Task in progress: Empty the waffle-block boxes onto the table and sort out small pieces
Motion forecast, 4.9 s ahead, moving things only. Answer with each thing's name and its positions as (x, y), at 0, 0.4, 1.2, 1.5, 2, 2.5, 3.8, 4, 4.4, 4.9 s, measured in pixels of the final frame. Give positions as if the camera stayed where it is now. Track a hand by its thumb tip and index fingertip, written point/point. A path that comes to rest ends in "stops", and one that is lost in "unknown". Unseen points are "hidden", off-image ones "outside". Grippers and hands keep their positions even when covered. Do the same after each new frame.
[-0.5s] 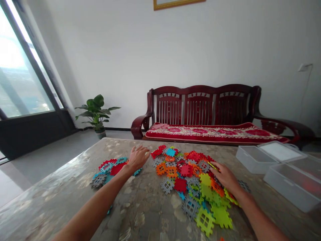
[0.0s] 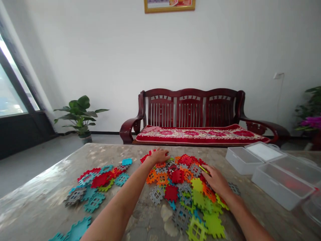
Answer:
pile of colorful waffle blocks: (173, 184) (171, 186) (169, 186) (164, 189) (164, 187) (163, 190) (164, 192) (163, 191) (164, 192) (160, 193)
left hand: (169, 157)/(168, 153) (153, 162)/(153, 159) (164, 164)/(164, 159) (151, 169)/(149, 164) (145, 156)/(139, 151) (125, 157)/(125, 155) (154, 220)/(160, 181) (144, 213)/(154, 185) (121, 212)/(131, 197) (166, 222)/(174, 181)

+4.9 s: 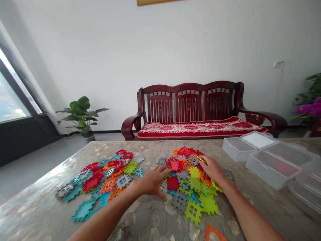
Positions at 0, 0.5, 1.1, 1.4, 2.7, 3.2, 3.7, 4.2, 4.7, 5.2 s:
pile of colorful waffle blocks: (160, 181) (161, 181) (161, 182) (161, 181) (150, 184) (146, 185) (145, 184) (139, 182) (138, 184) (129, 184)
orange waffle frame with large opening: (215, 234) (215, 234) (215, 234) (215, 234) (215, 234) (215, 234) (215, 234) (215, 234) (219, 237) (183, 230)
left hand: (167, 204)/(173, 170) (164, 193)/(164, 174) (119, 183)/(124, 174) (138, 164)/(139, 157) (171, 174)/(169, 156) (152, 170)/(157, 154) (195, 220)/(193, 187) (148, 195)/(156, 184) outside/(235, 238) (188, 221)/(188, 199)
right hand: (200, 161)/(197, 157) (200, 161)/(197, 157) (200, 161)/(197, 157) (200, 161)/(197, 157) (182, 165)/(179, 157) (176, 162)/(173, 156) (217, 162)/(214, 160) (213, 162)/(210, 159) (200, 157)/(196, 157) (203, 162)/(199, 160)

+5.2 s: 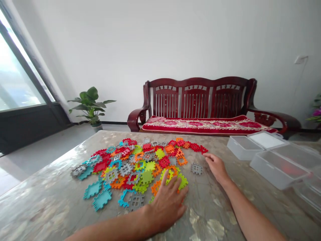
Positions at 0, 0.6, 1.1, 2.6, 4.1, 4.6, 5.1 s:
orange waffle frame with large opening: (189, 216) (147, 203) (130, 197) stops
left hand: (189, 208)/(189, 189) (152, 205)/(162, 192) (151, 159)/(153, 161) (135, 150)/(137, 148) (131, 141)/(130, 139) (98, 150)/(94, 154) (114, 146)/(115, 147)
right hand: (206, 158)/(202, 155) (206, 159)/(202, 156) (207, 159)/(203, 156) (206, 159)/(202, 157) (183, 154)/(182, 149) (178, 153)/(178, 150) (165, 153)/(163, 152)

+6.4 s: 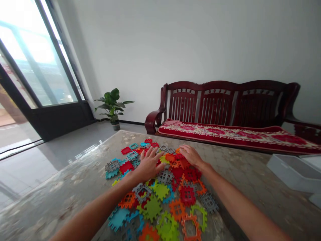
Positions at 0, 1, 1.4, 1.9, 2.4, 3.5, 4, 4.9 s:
pile of colorful waffle blocks: (156, 184) (151, 183) (148, 185) (149, 184) (149, 185) (154, 184) (154, 181) (153, 174)
orange waffle frame with large opening: (191, 228) outside outside hidden hidden hidden hidden hidden
left hand: (164, 166)/(164, 154) outside/(181, 197) outside/(182, 203) (181, 231)/(186, 196) (176, 199)/(179, 186) (139, 233)/(147, 190) outside/(148, 212) (152, 206)/(147, 205)
right hand: (180, 150)/(179, 148) (196, 236)/(180, 190) (193, 213)/(180, 187) (190, 206)/(183, 196) (185, 195)/(185, 190) (152, 240)/(149, 200) (155, 228)/(151, 191) (158, 205)/(150, 190)

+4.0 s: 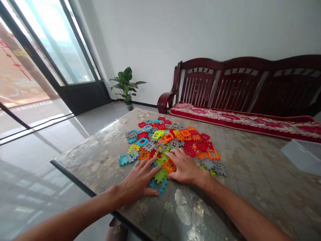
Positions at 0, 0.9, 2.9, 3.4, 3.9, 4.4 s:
pile of colorful waffle blocks: (168, 147) (167, 142) (168, 142) (167, 143) (165, 142) (163, 142)
gray square waffle tile: (208, 163) (208, 163) (208, 163) (203, 170) (205, 204) (205, 204)
left hand: (158, 196)/(162, 167) (166, 164)/(162, 163) (187, 179)/(186, 150) (205, 182)/(196, 154) (197, 166)/(195, 151) (195, 152)/(199, 149)
right hand: (168, 178)/(165, 154) (170, 164)/(164, 153) unknown

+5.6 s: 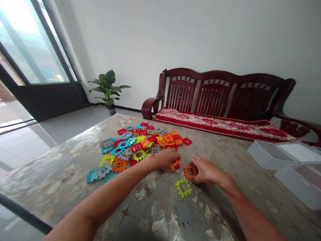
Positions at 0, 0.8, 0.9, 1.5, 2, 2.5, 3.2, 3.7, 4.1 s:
pile of colorful waffle blocks: (138, 146) (138, 146) (138, 146) (138, 146) (138, 146) (139, 148) (139, 150) (141, 150) (147, 153)
gray square waffle tile: (185, 214) (185, 214) (185, 214) (183, 208) (181, 203) hidden hidden hidden hidden
lime green waffle frame: (184, 187) (179, 188) (178, 184) hidden hidden hidden hidden hidden hidden
orange square waffle frame: (191, 172) (178, 189) (177, 184) (142, 144) stops
left hand: (174, 171)/(178, 162) (158, 156)/(165, 149) (150, 148)/(156, 141) (178, 224)/(190, 204) (179, 213)/(186, 195) (143, 141)/(145, 135) (115, 135)/(117, 133) (126, 139)/(128, 138) (134, 141)/(135, 139)
right hand: (195, 180)/(193, 170) (188, 191)/(180, 184) (187, 187)/(179, 179) (170, 142)/(168, 127) (179, 146)/(175, 137) (181, 147)/(178, 139) (168, 139)/(169, 135) (168, 142)/(168, 138) (173, 143)/(171, 141)

